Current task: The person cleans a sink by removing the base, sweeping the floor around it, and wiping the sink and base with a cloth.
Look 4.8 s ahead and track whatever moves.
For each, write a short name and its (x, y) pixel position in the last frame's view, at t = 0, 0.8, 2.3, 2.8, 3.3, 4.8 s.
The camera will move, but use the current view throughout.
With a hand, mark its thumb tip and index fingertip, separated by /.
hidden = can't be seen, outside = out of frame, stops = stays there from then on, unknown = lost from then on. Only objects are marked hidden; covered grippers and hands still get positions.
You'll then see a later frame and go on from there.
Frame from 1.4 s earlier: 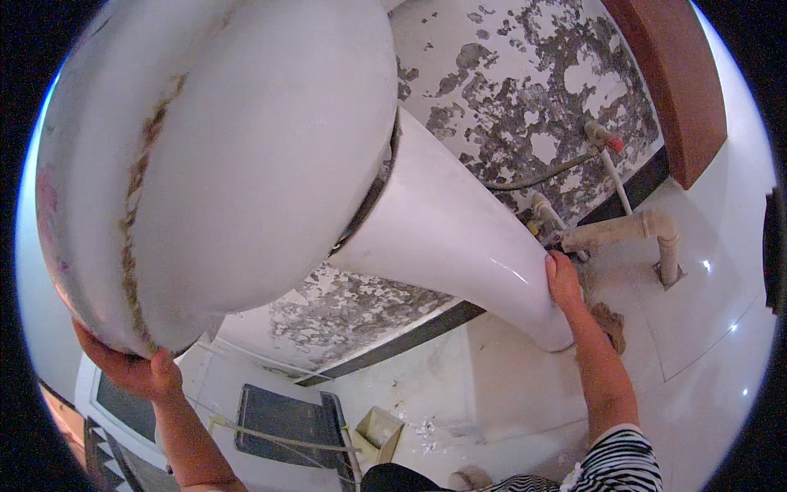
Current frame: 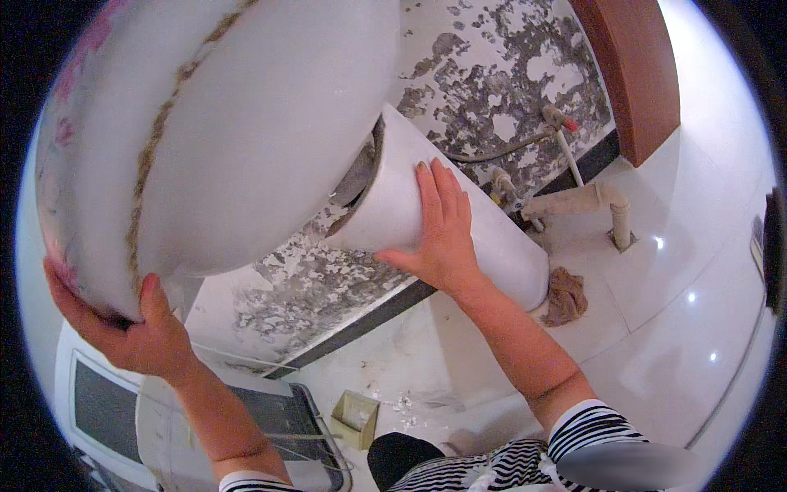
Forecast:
white ceramic sink pedestal: (443, 219) (439, 213) (427, 218) (384, 228) (379, 231) (421, 216)
white floral sink basin: (215, 141) (233, 140) hidden hidden hidden (210, 144)
left hand: (132, 255)/(50, 267) (127, 277)/(68, 285) unknown
right hand: (382, 246)/(423, 167) (354, 232)/(415, 142) (503, 243)/(511, 229) (524, 234)/(525, 243) (525, 244)/(524, 250) (406, 241)/(426, 153)

